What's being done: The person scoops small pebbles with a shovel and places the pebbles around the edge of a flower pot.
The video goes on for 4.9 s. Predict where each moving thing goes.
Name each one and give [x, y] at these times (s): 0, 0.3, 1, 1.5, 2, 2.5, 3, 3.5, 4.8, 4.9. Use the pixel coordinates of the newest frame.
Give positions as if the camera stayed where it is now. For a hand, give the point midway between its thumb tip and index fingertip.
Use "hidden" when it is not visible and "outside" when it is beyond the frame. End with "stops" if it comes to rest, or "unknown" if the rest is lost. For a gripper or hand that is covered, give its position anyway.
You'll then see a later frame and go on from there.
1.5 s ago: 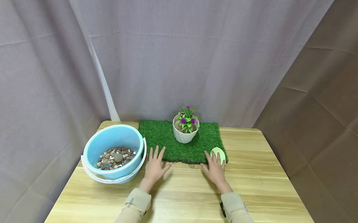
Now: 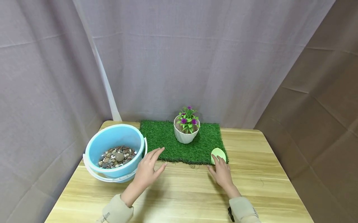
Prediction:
light blue plastic bucket: [115, 153] [115, 153] [115, 153] [115, 153] [115, 153] [115, 153] [115, 153] [119, 155] [140, 162] [142, 162]
left hand: [171, 155] [161, 151] [118, 140] [98, 137] [95, 136] [101, 140] [100, 141] [103, 144] [124, 150] [126, 150]
right hand: [216, 159] [218, 160] [220, 161] [222, 161] [222, 162] stops

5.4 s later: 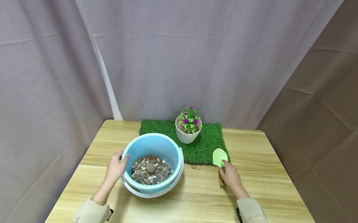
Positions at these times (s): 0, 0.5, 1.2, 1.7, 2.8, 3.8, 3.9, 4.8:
light blue plastic bucket: [152, 164] [164, 166] [178, 168] [181, 167] stops
light green shovel with wooden handle: [220, 159] [220, 159] [220, 159] [221, 160] [221, 160] [216, 141] [213, 139] [187, 154]
left hand: [134, 151] [146, 153] [159, 153] [163, 151] [168, 146] [162, 148] [161, 148] [164, 149]
right hand: [227, 163] [227, 164] [227, 165] [227, 170] [232, 167] [230, 150] [228, 150] [207, 157]

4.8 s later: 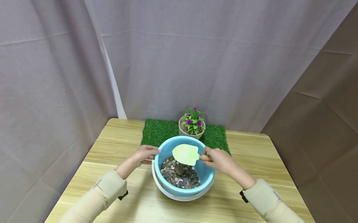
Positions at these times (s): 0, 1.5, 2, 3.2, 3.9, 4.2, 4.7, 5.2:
light green shovel with wooden handle: [189, 155] [186, 165] [184, 165] [178, 169] [179, 166] [179, 164] [184, 160] [191, 151]
scoop of small pebbles: hidden hidden hidden [168, 172] [166, 168] [168, 166] [173, 162] [180, 152]
right hand: [209, 159] [205, 163] [204, 162] [197, 166] [199, 163] [200, 163] [204, 160] [211, 153]

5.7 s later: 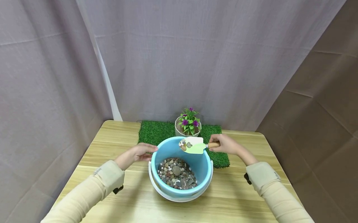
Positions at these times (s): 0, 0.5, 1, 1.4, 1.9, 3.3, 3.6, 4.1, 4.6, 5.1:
light green shovel with wooden handle: [196, 146] [205, 139] [210, 137] [210, 137] [206, 135] [205, 130] [208, 130] [208, 131] [202, 132] [194, 141]
scoop of small pebbles: [185, 146] [195, 138] [200, 135] [200, 134] [198, 133] hidden hidden hidden hidden hidden
right hand: [215, 148] [224, 142] [228, 141] [227, 142] [222, 139] [219, 130] [223, 131] [225, 133] [221, 135] [214, 141]

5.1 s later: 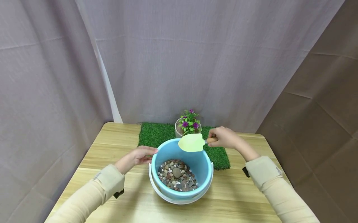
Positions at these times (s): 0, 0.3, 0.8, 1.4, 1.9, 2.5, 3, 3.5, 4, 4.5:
light green shovel with wooden handle: [195, 143] [189, 148] [182, 158] [182, 165] [178, 167] [174, 168] [173, 164] [174, 163] [177, 158] [184, 151]
scoop of small pebbles: hidden hidden hidden hidden hidden [162, 173] [161, 167] [162, 165] [164, 159] [171, 151]
right hand: [214, 143] [209, 149] [203, 154] [200, 160] [194, 162] [192, 163] [194, 161] [196, 160] [198, 157] [204, 152]

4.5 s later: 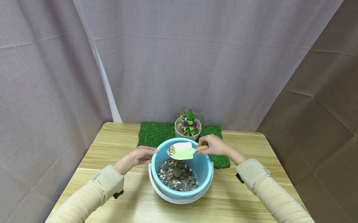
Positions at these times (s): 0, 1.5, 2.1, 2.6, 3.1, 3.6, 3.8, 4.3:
light green shovel with wooden handle: [184, 151] [211, 137] [207, 136] [205, 133] [206, 131] [211, 132] [213, 133] [209, 132]
scoop of small pebbles: [171, 151] [200, 134] [197, 133] hidden hidden hidden hidden hidden
right hand: [204, 151] [229, 141] [223, 140] [222, 134] [223, 131] [228, 133] stops

